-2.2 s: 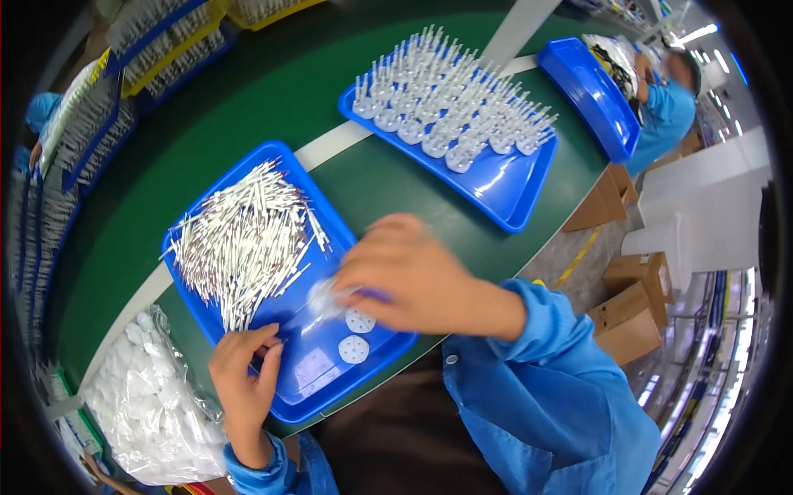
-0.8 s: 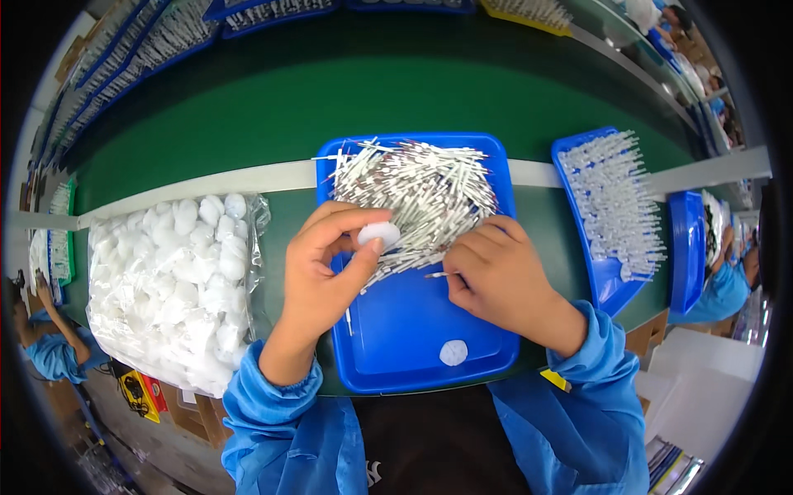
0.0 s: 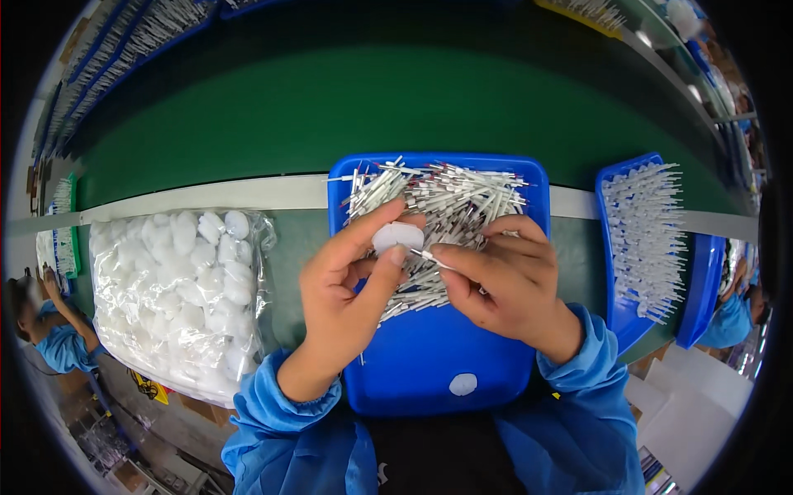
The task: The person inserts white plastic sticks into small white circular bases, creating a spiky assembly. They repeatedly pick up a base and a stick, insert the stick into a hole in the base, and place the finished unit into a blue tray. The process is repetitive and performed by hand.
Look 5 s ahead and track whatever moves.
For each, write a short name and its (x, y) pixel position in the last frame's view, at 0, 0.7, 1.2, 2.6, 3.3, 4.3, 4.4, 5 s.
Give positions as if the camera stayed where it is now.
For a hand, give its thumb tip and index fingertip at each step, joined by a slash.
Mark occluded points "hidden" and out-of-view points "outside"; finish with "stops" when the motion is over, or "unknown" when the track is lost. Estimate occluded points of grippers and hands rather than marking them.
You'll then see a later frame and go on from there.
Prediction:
white circular base with holes: (398, 239) (417, 259) (406, 260) (419, 264) (430, 275) (446, 286) (448, 286) (433, 289)
thin white plastic stick: (431, 257) (436, 274) (450, 277) (443, 259) (459, 272) hidden hidden hidden
left hand: (400, 256)/(398, 202) (410, 272)/(422, 235) (406, 277)/(404, 226) (409, 271)/(425, 236) (430, 299)/(426, 247) (429, 299)/(448, 258) (428, 298)/(450, 259) (431, 311)/(455, 275)
right hand: (447, 268)/(436, 248) (436, 280)/(439, 265) (445, 285)/(450, 270) (442, 273)/(456, 261) (455, 280)/(459, 255) (464, 301)/(461, 264) (464, 300)/(463, 263) (498, 304)/(503, 296)

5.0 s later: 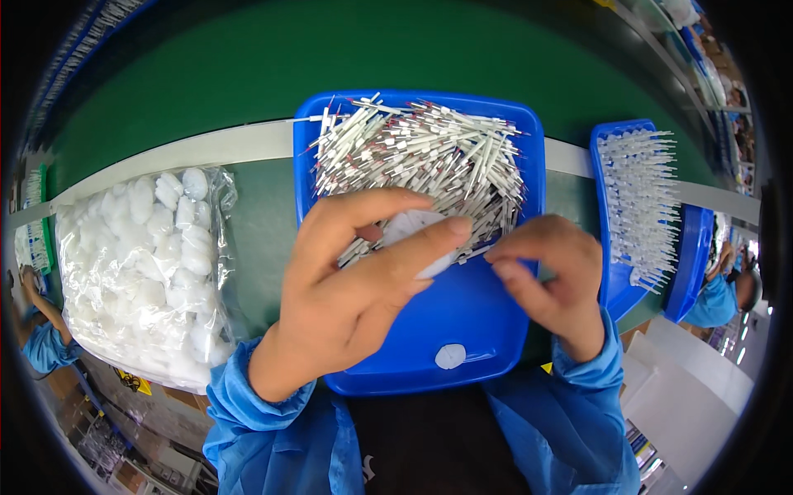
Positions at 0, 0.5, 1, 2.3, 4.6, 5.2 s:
white circular base with holes: (419, 241) (396, 225) (377, 208) (419, 244) (384, 205) (398, 223)
thin white plastic stick: hidden (436, 268) (422, 255) hidden (423, 248) (427, 269)
thin white plastic stick: hidden (478, 275) (434, 225) hidden (404, 254) hidden
left hand: (417, 269)/(446, 222) (402, 237)/(414, 186) (377, 226)/(384, 176) (417, 265)/(422, 210) (383, 223)/(391, 177) (388, 242)/(404, 199)
right hand: (493, 263)/(498, 253) (483, 272)/(487, 267) (436, 242)/(431, 222) (440, 254)/(436, 207) (441, 240)/(437, 219) (428, 228)/(438, 216)

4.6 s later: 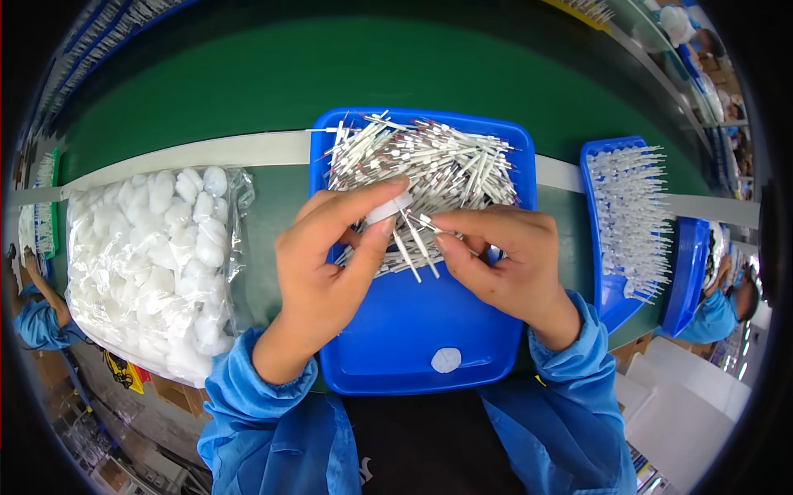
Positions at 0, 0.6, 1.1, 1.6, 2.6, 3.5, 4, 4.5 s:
white circular base with holes: (389, 208) (401, 226) (414, 236) (424, 248) (407, 292) (410, 202) (397, 192) (409, 210)
thin white plastic stick: (423, 247) (426, 268) hidden hidden (397, 338) (424, 267) (411, 244) hidden
thin white plastic stick: (405, 252) hidden hidden hidden (413, 334) (436, 259) (417, 237) hidden
thin white plastic stick: (431, 224) (423, 218) hidden hidden (423, 333) (450, 249) (432, 223) hidden
thin white plastic stick: hidden hidden hidden hidden hidden (443, 216) (442, 211) (430, 204)
left hand: (387, 225)/(396, 183) (391, 244)/(407, 203) (418, 264)/(420, 208) (422, 271)/(432, 219) (410, 307)/(423, 277) (398, 214)/(410, 168) (388, 214)/(404, 173) (397, 231)/(412, 190)
right hand: (439, 243)/(436, 222) (428, 232)/(437, 220) (444, 243)/(442, 202) (440, 258)/(440, 217) (489, 275)/(485, 267) (447, 228)/(446, 206) (442, 228)/(441, 210) (432, 216)/(444, 208)

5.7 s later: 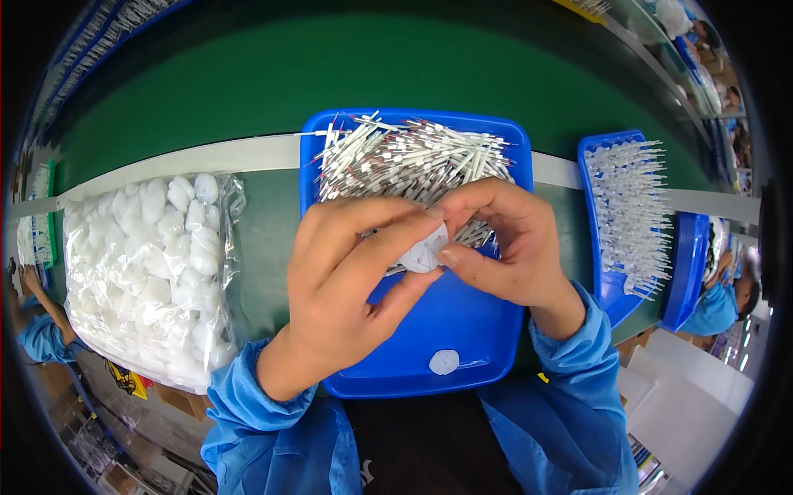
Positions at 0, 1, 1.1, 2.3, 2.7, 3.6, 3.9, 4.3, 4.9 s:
white circular base with holes: (423, 247) (436, 251) (424, 252) (370, 218) (383, 227) (379, 240) (393, 256) (407, 257) (419, 261)
thin white plastic stick: hidden hidden hidden (386, 281) (403, 271) (424, 282) hidden hidden hidden
thin white plastic stick: hidden hidden hidden (393, 273) (410, 268) (429, 279) hidden hidden hidden
left hand: (422, 266)/(429, 218) (423, 275)/(439, 223) (422, 286)/(432, 233) (359, 245)/(366, 197) (370, 246)/(387, 205) (398, 267)/(381, 207) (401, 275)/(400, 229) (394, 271)/(408, 233) (410, 280)/(418, 235)
right hand: (440, 251)/(434, 211) (461, 234)/(461, 227) (471, 244)/(473, 244) (433, 254)/(432, 236) (417, 245)/(430, 235) (417, 253)/(421, 229) (418, 266)/(410, 226) (415, 272)/(410, 234) (425, 259)/(426, 238)

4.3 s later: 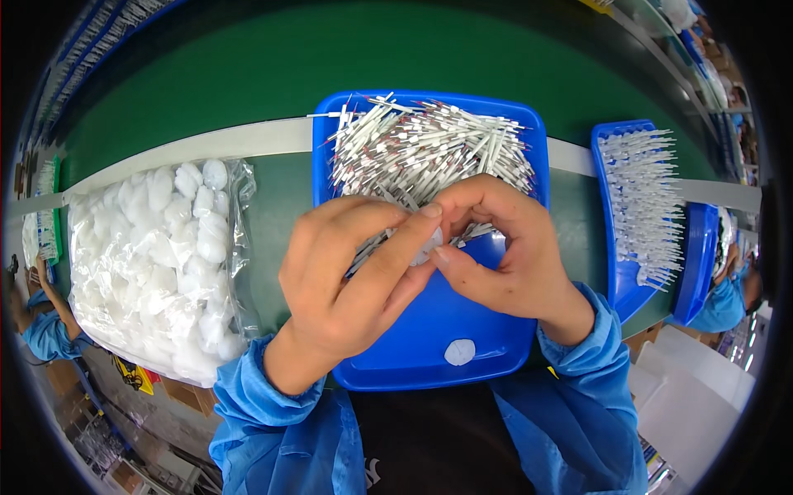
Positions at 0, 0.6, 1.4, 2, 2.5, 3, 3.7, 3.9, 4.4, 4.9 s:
white circular base with holes: (423, 244) (432, 249) (444, 308) (519, 300) (622, 269) (621, 252) stops
white circular base with holes: (460, 353) (460, 353) (460, 353) (460, 353) (460, 353) (448, 340) (408, 190) (403, 197) (411, 208) (389, 191)
thin white plastic stick: hidden hidden hidden hidden hidden hidden hidden (485, 247) (441, 218) (446, 211)
left hand: (410, 256)/(428, 213) (427, 265)/(438, 215) (417, 321)/(429, 309) (390, 312)/(406, 304) (420, 338)/(441, 320) (439, 352)/(458, 337) (407, 199)/(403, 154) (401, 208)/(397, 162) (406, 233)/(401, 173) (389, 214)/(386, 169)
right hand: (433, 255)/(429, 215) (443, 243)/(444, 220) (467, 319)/(468, 305) (544, 318)/(553, 311) (610, 290)/(615, 290) (518, 271)/(529, 257) (492, 245)/(482, 232) (496, 255)/(494, 242) (457, 228)/(455, 215) (454, 228)/(448, 207)

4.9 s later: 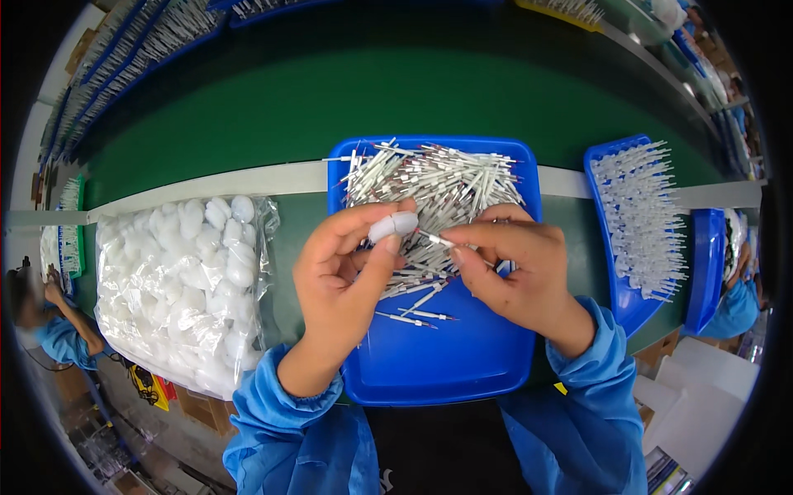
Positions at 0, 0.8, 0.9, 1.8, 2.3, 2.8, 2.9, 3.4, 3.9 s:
white circular base with holes: (393, 226) (412, 238) (411, 240) (436, 267) (384, 242) (395, 236) (403, 241) (398, 244) (409, 243)
thin white plastic stick: (444, 241) (434, 233) (432, 231) (425, 258) (420, 276) (424, 277) (432, 288) (440, 278) (439, 274)
thin white plastic stick: hidden hidden hidden hidden hidden (479, 273) (528, 256) (441, 251) (434, 243)
left hand: (394, 245)/(390, 207) (406, 255)/(412, 215) (407, 259)/(410, 217) (434, 277)/(441, 239) (397, 257)/(399, 214) (397, 248)/(401, 216) (403, 251)/(408, 218) (405, 255)/(405, 216) (399, 252)/(413, 217)
right hand: (451, 256)/(444, 238) (441, 242)/(446, 234) (441, 242)/(442, 235) (451, 260)/(449, 235) (442, 334)/(440, 325) (479, 282)/(484, 273) (482, 268)/(494, 253) (447, 261)/(448, 245) (434, 259)/(447, 250)

